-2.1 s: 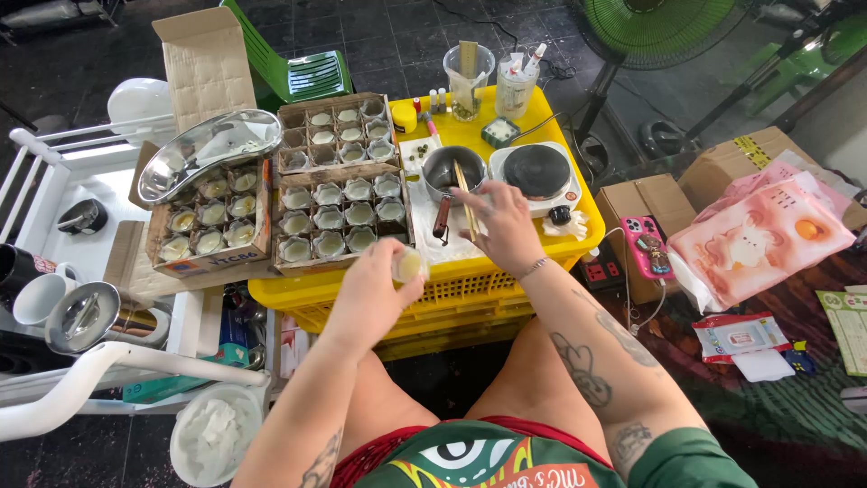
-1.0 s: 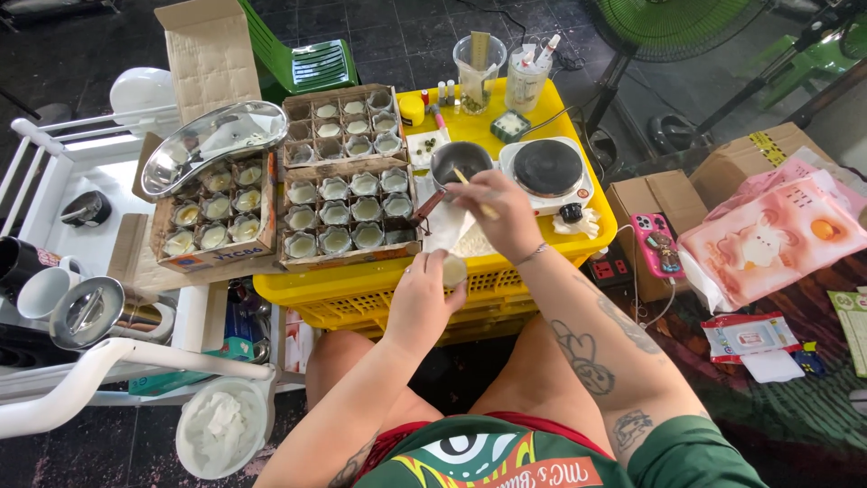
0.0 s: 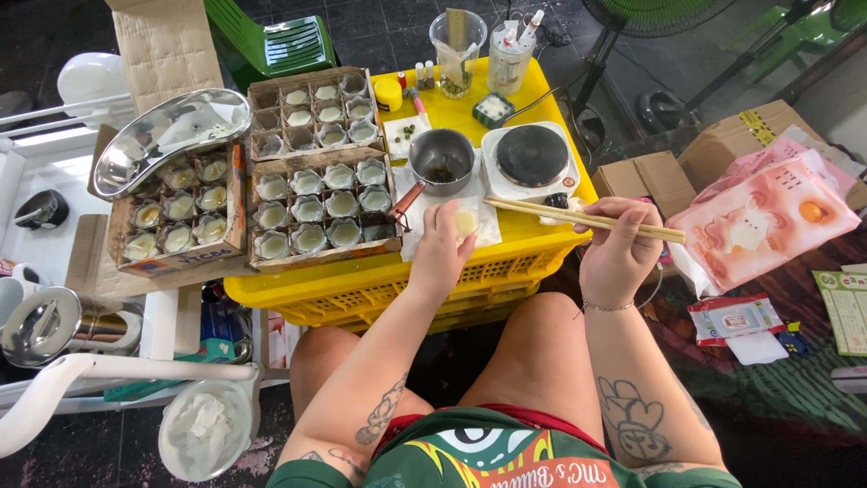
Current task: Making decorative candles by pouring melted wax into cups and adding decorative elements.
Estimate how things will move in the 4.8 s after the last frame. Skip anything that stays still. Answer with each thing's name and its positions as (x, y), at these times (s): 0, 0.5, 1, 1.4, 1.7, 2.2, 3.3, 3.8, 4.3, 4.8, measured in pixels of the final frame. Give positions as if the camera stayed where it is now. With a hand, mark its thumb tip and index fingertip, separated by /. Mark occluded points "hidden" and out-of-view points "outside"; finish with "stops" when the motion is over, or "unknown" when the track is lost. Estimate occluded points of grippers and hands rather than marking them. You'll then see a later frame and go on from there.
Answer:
small glass cup of wax: (465, 222) (486, 221) (470, 213) (465, 211) (468, 215) stops
pair of wooden chopsticks: (584, 220) (581, 214) (570, 200) (543, 208) (583, 208) (502, 182) (515, 193) (503, 200) (507, 186) (506, 195)
left hand: (473, 235)/(454, 203) (492, 236)/(482, 199) (477, 227)/(459, 197) (473, 225)/(456, 191) (476, 232)/(457, 195) (481, 234)/(463, 208) stops
right hand: (641, 211)/(610, 211) (629, 201)/(609, 207) (598, 182)/(583, 191) (551, 187)/(545, 199) (623, 190)/(602, 198) (494, 150)/(500, 176) (507, 172)/(510, 191) (488, 189)/(498, 199) (497, 164)/(500, 186) (494, 174)/(503, 196)

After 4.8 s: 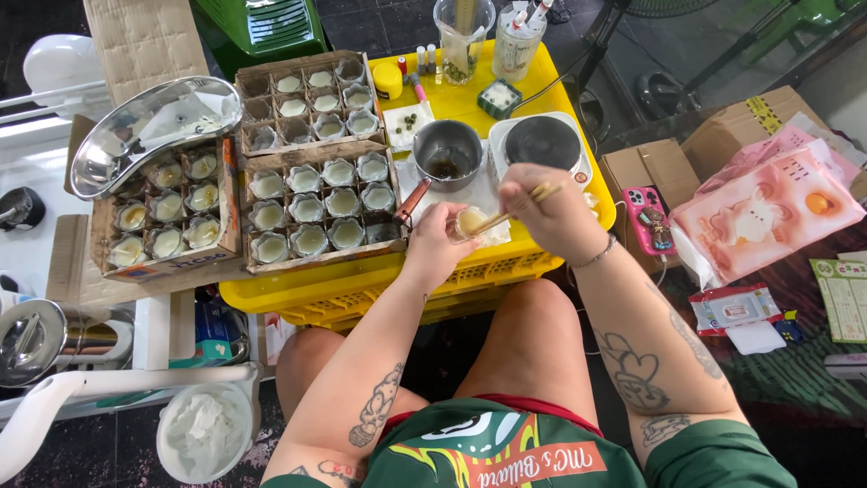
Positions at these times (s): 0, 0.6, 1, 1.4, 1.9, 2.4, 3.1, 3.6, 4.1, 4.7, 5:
pair of wooden chopsticks: (513, 210) (508, 190) (506, 195) (491, 184) (501, 190) (491, 195) (501, 195) (493, 196) (491, 191) (490, 203) (490, 199)
right hand: (501, 189)/(510, 210) (493, 159)/(506, 188) (493, 160)/(508, 189) (464, 165)/(489, 173) (477, 163)/(496, 191) (477, 166)/(476, 178) (479, 173)/(494, 196) (471, 177)/(487, 196) (474, 157)/(496, 185) (469, 184)/(486, 201) (470, 178)/(491, 194)

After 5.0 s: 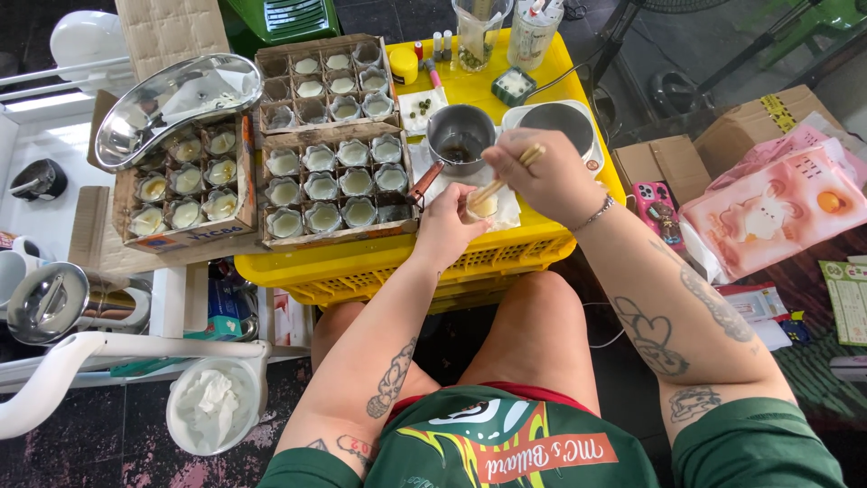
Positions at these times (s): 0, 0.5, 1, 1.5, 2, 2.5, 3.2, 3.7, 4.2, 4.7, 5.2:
pair of wooden chopsticks: (505, 176) (508, 185) (515, 185) (525, 176) (520, 174) (514, 170) (514, 174) (512, 169) (503, 176) (504, 168) (506, 168)
right hand: (486, 154)/(506, 172) (490, 169)/(504, 184) (503, 165)/(513, 182) (524, 139)/(522, 172) (508, 141)/(514, 174) (506, 134)/(510, 166) (494, 145)/(504, 164) (496, 130)/(507, 163) (476, 154)/(498, 174) (484, 140)/(496, 160) (484, 136)/(502, 165)

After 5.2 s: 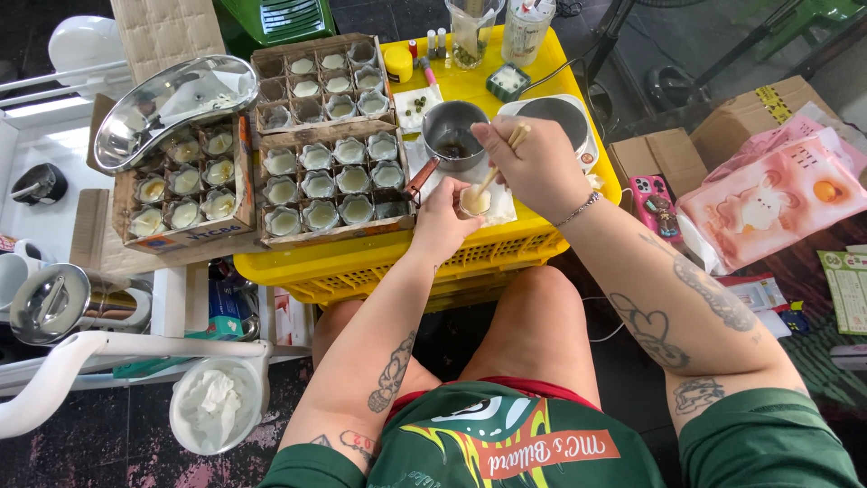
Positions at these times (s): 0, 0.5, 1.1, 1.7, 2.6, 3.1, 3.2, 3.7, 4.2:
pair of wooden chopsticks: (499, 163) (503, 163) (493, 175) (486, 171) (492, 176) (479, 184) (479, 195) (489, 186) (507, 178)
right hand: (476, 132)/(495, 160) (483, 129)/(499, 159) (477, 152)/(475, 156) (464, 154)/(473, 160) (466, 155)/(486, 169) (447, 187)/(461, 186) (444, 206)/(460, 205) (456, 184)/(470, 190) (488, 147)/(503, 170)

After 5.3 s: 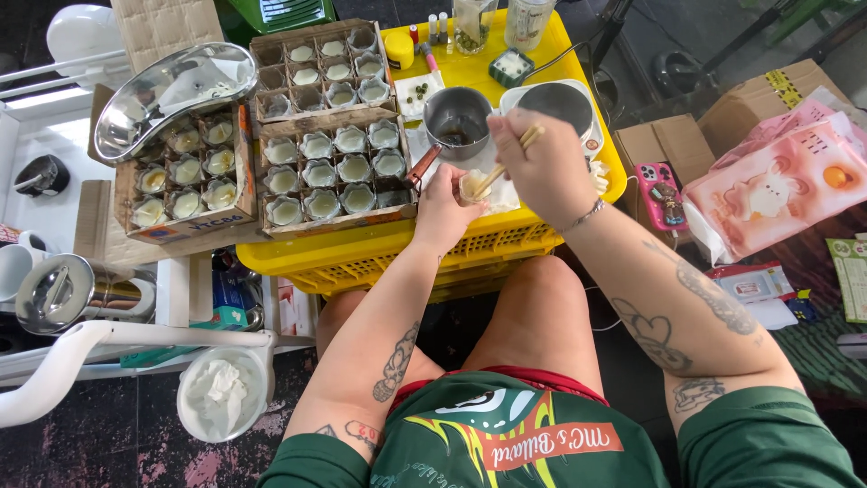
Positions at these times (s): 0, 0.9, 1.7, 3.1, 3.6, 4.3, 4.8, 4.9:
small glass cup of wax: (474, 187) (477, 188) (476, 187) (479, 189) (479, 188) (483, 186) (481, 143) (469, 121)
pair of wooden chopsticks: (505, 161) (501, 158) (512, 146) (502, 148) (509, 142) (528, 132) (578, 74) (569, 48)
left hand: (486, 203)/(466, 180) (488, 205)/(468, 180) (488, 204)/(467, 180) (488, 208)/(473, 178) (488, 209)/(472, 178) (494, 203)/(474, 174) (498, 166)/(465, 129) (483, 142)/(456, 99)
right hand: (490, 125)/(501, 152) (481, 133)/(499, 154) (507, 97)/(504, 128) (483, 117)/(498, 139) (493, 98)/(504, 124) (524, 88)/(528, 116) (590, 8)/(582, 52) outside/(576, 30)

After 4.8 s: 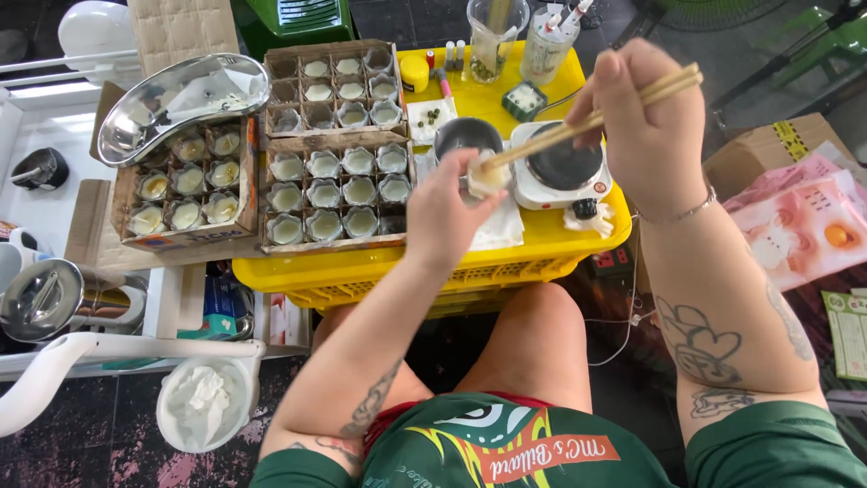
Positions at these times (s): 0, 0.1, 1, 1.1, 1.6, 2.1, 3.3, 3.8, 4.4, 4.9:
small glass cup of wax: (488, 174) (478, 151) (458, 135) (456, 134) (448, 127) (447, 120) (440, 118) (443, 116) stops
pair of wooden chopsticks: (591, 122) (583, 94) (539, 142) (540, 143) (520, 153) (492, 166) (502, 170) (500, 162) (508, 164) (524, 158)
left hand: (503, 198)/(473, 159) (490, 172)/(465, 129) (456, 113)/(464, 111) (455, 113)/(460, 114) (431, 131)/(455, 112) (427, 126)/(447, 114) (441, 118)/(448, 121) (449, 121)/(457, 121) stops
right hand: (607, 60)/(597, 100) (600, 31)/(591, 76) (572, 129)/(550, 149) (576, 133)/(549, 152) (548, 152)/(527, 169) (522, 174)/(501, 190) (522, 167)/(508, 191) (511, 160)/(499, 175) (527, 172)/(513, 184) (570, 156)/(548, 173)

